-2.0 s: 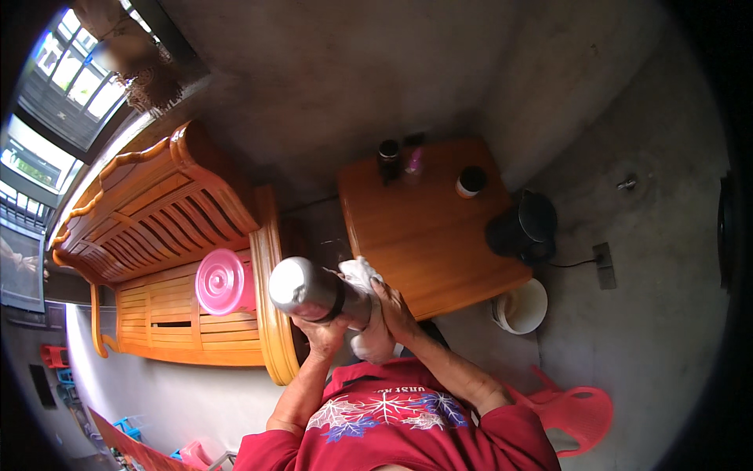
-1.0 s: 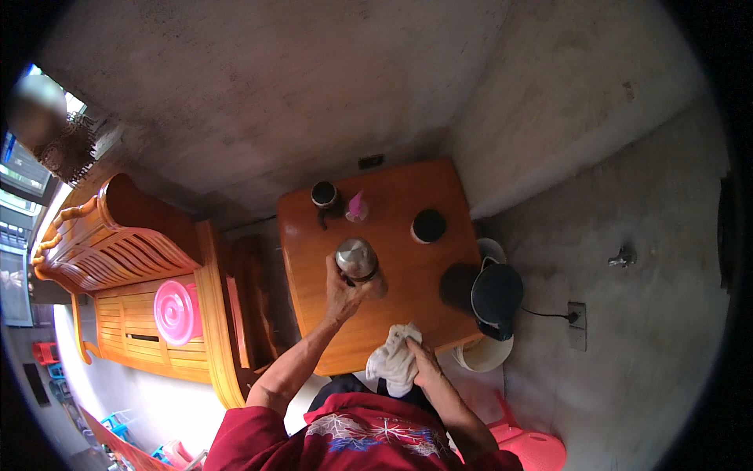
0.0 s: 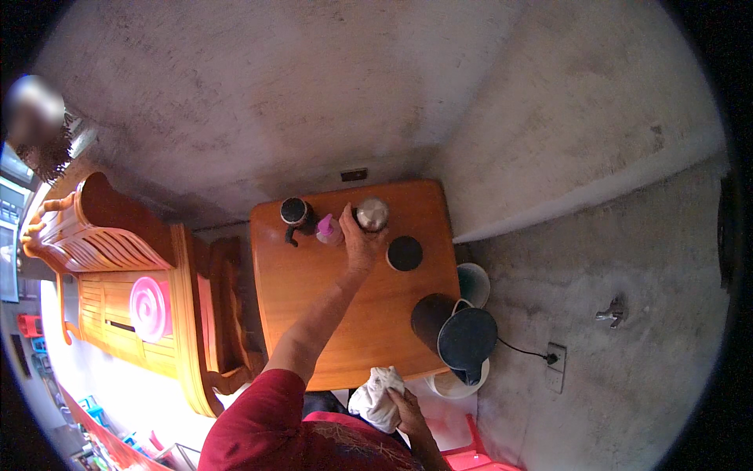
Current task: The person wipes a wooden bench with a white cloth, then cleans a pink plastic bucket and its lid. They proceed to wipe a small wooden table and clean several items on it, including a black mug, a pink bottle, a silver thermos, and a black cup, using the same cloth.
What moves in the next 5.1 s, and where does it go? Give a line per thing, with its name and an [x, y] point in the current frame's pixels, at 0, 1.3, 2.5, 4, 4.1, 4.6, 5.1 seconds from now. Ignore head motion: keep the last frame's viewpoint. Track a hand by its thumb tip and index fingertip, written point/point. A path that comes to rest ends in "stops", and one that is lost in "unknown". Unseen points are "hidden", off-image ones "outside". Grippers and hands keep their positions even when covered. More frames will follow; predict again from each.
white cloth: [376, 398] [370, 354] [159, 417] [203, 449] [190, 458] outside [188, 444]
cup with black lid: [404, 253] [328, 331] [218, 407] [171, 446] [163, 452] outside [161, 448]
left hand: [384, 228]/[351, 206] [349, 347]/[321, 307] [224, 426]/[204, 393] [154, 447]/[157, 413] [142, 443]/[161, 420] outside/[177, 459] [153, 458]/[138, 403]
right hand: [389, 391]/[385, 382] [362, 380]/[376, 364] [172, 438]/[158, 432] [205, 457]/[212, 436] [196, 469]/[204, 457] outside [185, 440]/[181, 419]

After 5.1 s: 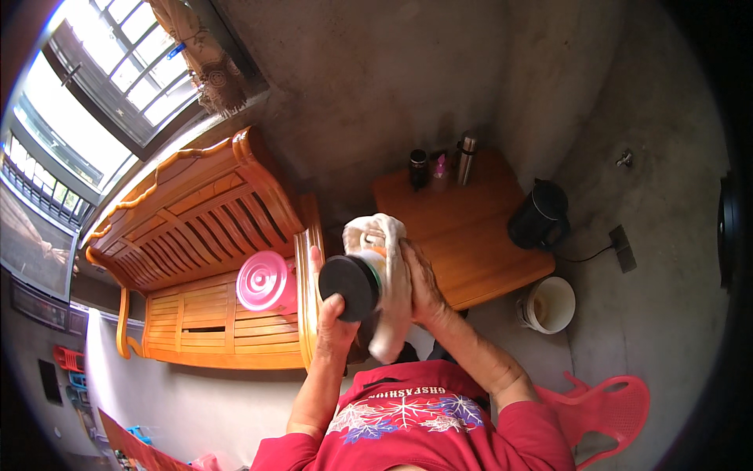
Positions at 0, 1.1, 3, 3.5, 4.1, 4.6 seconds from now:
white cloth: [387, 277] [343, 263] [494, 201] [500, 178] [449, 224] [392, 192]
cup with black lid: [355, 283] [306, 257] [425, 256] [427, 260] [405, 279] [384, 296]
left hand: [339, 301]/[324, 253] [328, 265]/[296, 246] [444, 259]/[403, 256] [445, 267]/[408, 258] [423, 284]/[386, 277] [402, 302]/[366, 293]
right hand: [395, 254]/[389, 239] [346, 245]/[352, 229] [490, 193]/[495, 181] [491, 174]/[496, 163] [433, 235]/[439, 215] [384, 197]/[381, 188]

